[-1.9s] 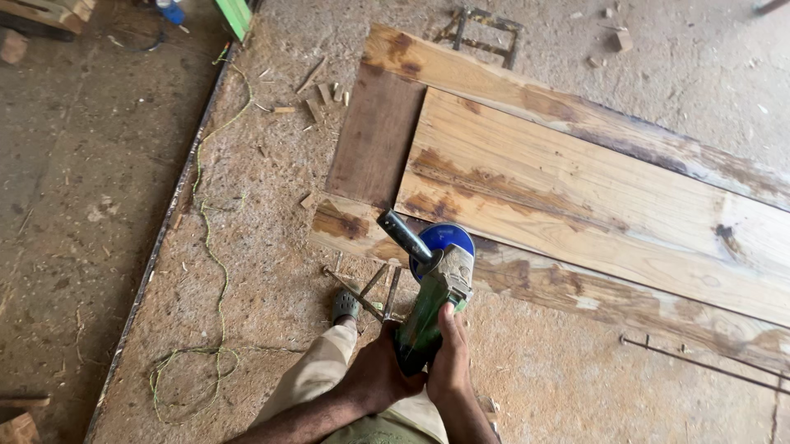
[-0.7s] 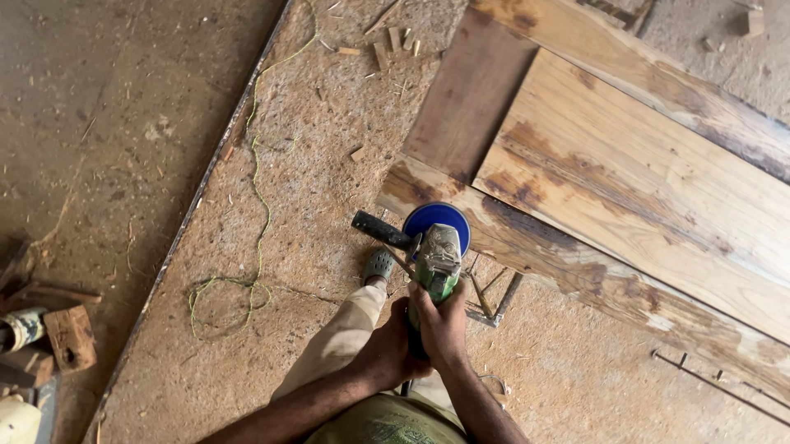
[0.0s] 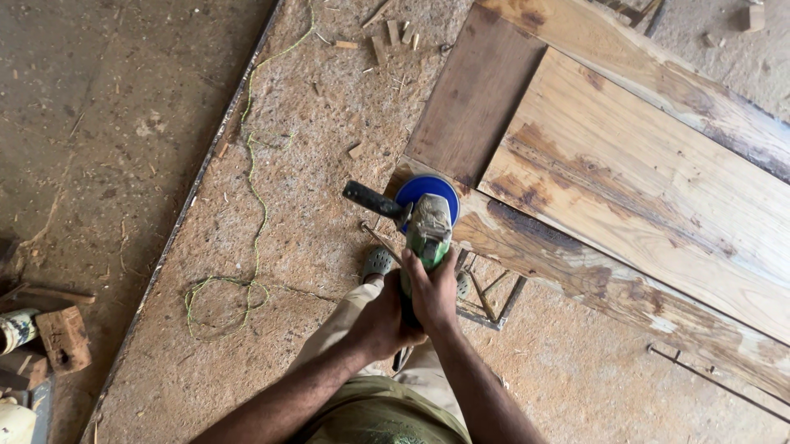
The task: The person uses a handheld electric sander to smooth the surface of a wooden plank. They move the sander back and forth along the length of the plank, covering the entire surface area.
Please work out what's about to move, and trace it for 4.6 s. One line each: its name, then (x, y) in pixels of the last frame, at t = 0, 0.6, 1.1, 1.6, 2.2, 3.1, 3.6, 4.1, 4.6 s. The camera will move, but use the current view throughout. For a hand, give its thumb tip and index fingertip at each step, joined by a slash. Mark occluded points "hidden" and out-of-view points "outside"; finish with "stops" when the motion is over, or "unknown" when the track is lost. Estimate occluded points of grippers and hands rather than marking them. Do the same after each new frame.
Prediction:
green electric sander with blue disc: (428, 232) (440, 221) (449, 248) (437, 240) (460, 247) (452, 256) (432, 205) (438, 214) (437, 199)
left hand: (426, 331)/(402, 274) (435, 318)/(413, 262) (439, 341)/(419, 290) (437, 333)/(414, 276) (446, 341)/(426, 292) (442, 351)/(423, 297) (446, 299)/(415, 241) (445, 307)/(416, 249) (437, 293)/(413, 239)
right hand: (408, 254)/(440, 245) (420, 243)/(451, 236) (429, 268)/(459, 264) (418, 261)/(450, 249) (441, 268)/(467, 261) (432, 281)/(463, 272) (411, 226)/(444, 215) (417, 237)/(447, 233) (414, 219)/(446, 214)

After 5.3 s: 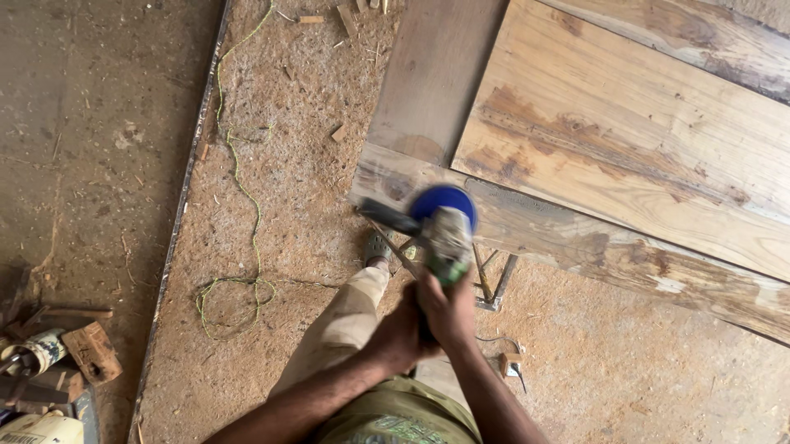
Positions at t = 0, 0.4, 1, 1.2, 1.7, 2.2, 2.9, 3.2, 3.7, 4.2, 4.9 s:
green electric sander with blue disc: (446, 245) (481, 251) (416, 231) (431, 239) (391, 203) (444, 248) (401, 221) (459, 245) (410, 220) (456, 267) (433, 246)
left hand: (447, 338)/(418, 285) (455, 351)/(443, 291) (430, 325)/(399, 277) (426, 336)/(402, 285) (404, 305)/(373, 253) (442, 342)/(415, 290) (420, 316)/(384, 263) (452, 338)/(421, 287) (437, 318)/(398, 267) (443, 359)/(419, 304) (445, 340)/(417, 283)
right hand: (427, 274)/(457, 260) (459, 278)/(487, 271) (399, 260)/(435, 246) (409, 262)/(447, 249) (369, 231)/(412, 216) (423, 273)/(462, 256) (383, 250)/(425, 236) (438, 272)/(470, 258) (396, 252)/(433, 233) (435, 292)/(470, 271) (414, 274)/(447, 260)

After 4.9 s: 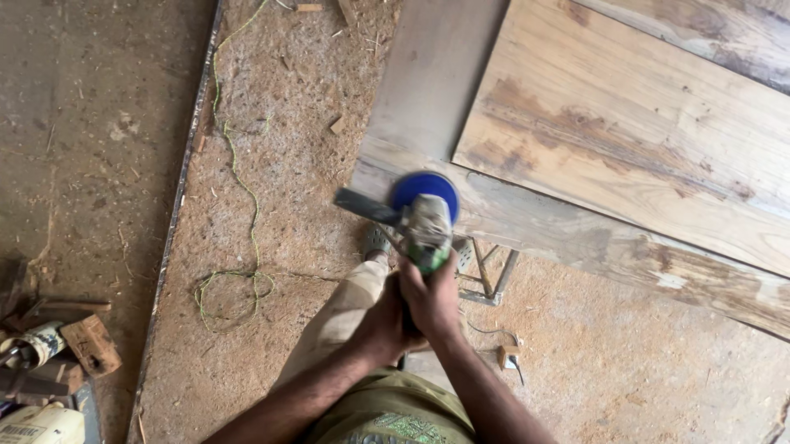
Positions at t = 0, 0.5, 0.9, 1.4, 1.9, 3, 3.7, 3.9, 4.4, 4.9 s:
green electric sander with blue disc: (427, 233) (467, 246) (441, 228) (447, 227) (458, 231) (474, 237) (468, 236) (435, 222) (477, 236) (433, 214)
left hand: (436, 329)/(410, 271) (458, 343)/(436, 287) (458, 328)/(421, 271) (462, 329)/(427, 270) (466, 333)/(432, 269) (475, 334)/(448, 273) (462, 331)/(437, 277) (455, 310)/(434, 263) (470, 330)/(450, 273) (448, 313)/(411, 253)
right hand: (406, 261)/(443, 248) (448, 276)/(475, 262) (422, 258)/(457, 236) (427, 257)/(461, 239) (437, 258)/(472, 239) (453, 260)/(483, 248) (447, 259)/(477, 247) (420, 251)/(453, 233) (454, 261)/(488, 249) (412, 241)/(449, 223)

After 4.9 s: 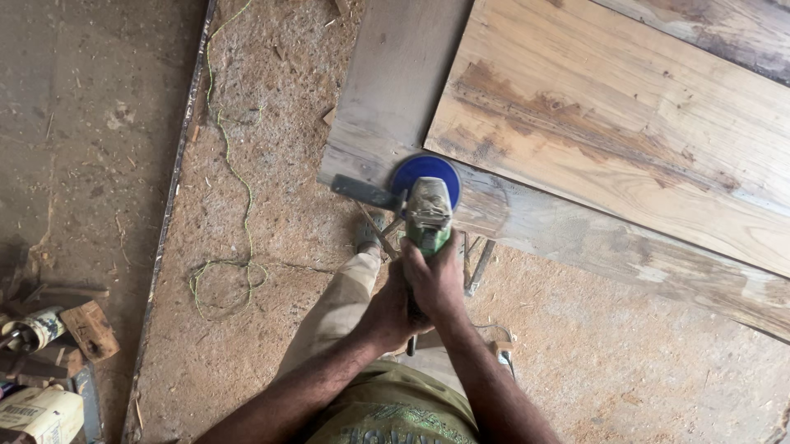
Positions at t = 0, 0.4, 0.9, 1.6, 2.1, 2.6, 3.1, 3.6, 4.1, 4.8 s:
green electric sander with blue disc: (428, 216) (435, 220) (454, 227) (476, 236) (458, 232) (458, 231) (470, 234) (478, 239) (483, 238) (485, 238)
left hand: (443, 316)/(407, 255) (446, 317)/(414, 259) (457, 327)/(429, 269) (474, 333)/(446, 271) (467, 331)/(439, 271) (469, 330)/(434, 270) (476, 335)/(440, 273) (481, 339)/(449, 274) stops
right hand: (407, 243)/(445, 226) (415, 245)/(449, 228) (431, 251)/(463, 238) (456, 262)/(485, 250) (441, 260)/(468, 246) (436, 256)/(470, 239) (448, 258)/(480, 245) (456, 264)/(487, 248) (464, 262)/(493, 251) (464, 262)/(493, 249)

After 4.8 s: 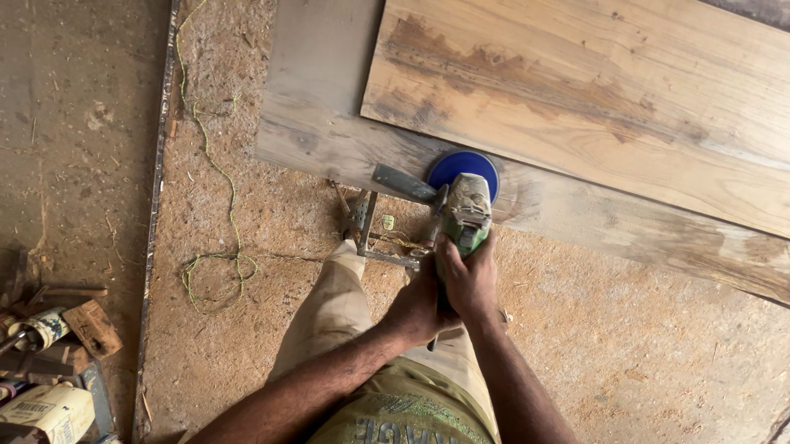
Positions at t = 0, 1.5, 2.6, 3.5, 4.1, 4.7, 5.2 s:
green electric sander with blue disc: (467, 213) (474, 219) (392, 196) (482, 230) (564, 260) (369, 182) (404, 188)
left hand: (473, 315)/(437, 251) (480, 321)/(448, 256) (412, 294)/(382, 237) (481, 323)/(451, 270) (519, 336)/(502, 298) (387, 278)/(362, 222) (420, 283)/(405, 235)
right hand: (445, 239)/(477, 225) (453, 244)/(482, 233) (373, 227)/(411, 208) (459, 253)/(494, 242) (541, 269)/(555, 259) (345, 212)/(392, 193) (380, 219)/(417, 205)

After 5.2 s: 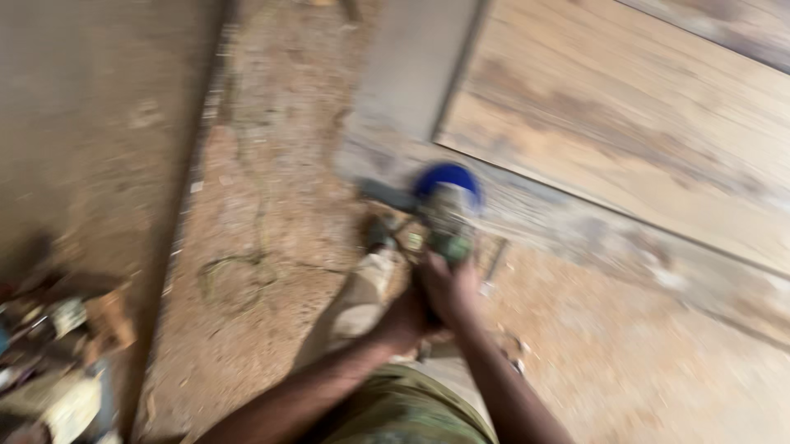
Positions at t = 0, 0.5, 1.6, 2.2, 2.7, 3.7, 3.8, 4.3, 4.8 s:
green electric sander with blue disc: (449, 223) (576, 283) (378, 167) (403, 188) (422, 204) (459, 224) (474, 227) (531, 247) (537, 262)
left hand: (460, 319)/(447, 269) (527, 377)/(514, 321) (404, 265)/(370, 223) (423, 285)/(390, 234) (443, 302)/(411, 244) (481, 321)/(442, 261) (489, 328)/(451, 264) (534, 343)/(503, 286) (515, 337)/(504, 312)
right hand: (425, 252)/(458, 240) (550, 294)/(558, 280) (360, 194)/(401, 179) (385, 216)/(423, 199) (403, 233)/(440, 213) (441, 250)/(475, 233) (454, 254)/(488, 238) (510, 273)/(538, 260) (511, 284)/(538, 275)

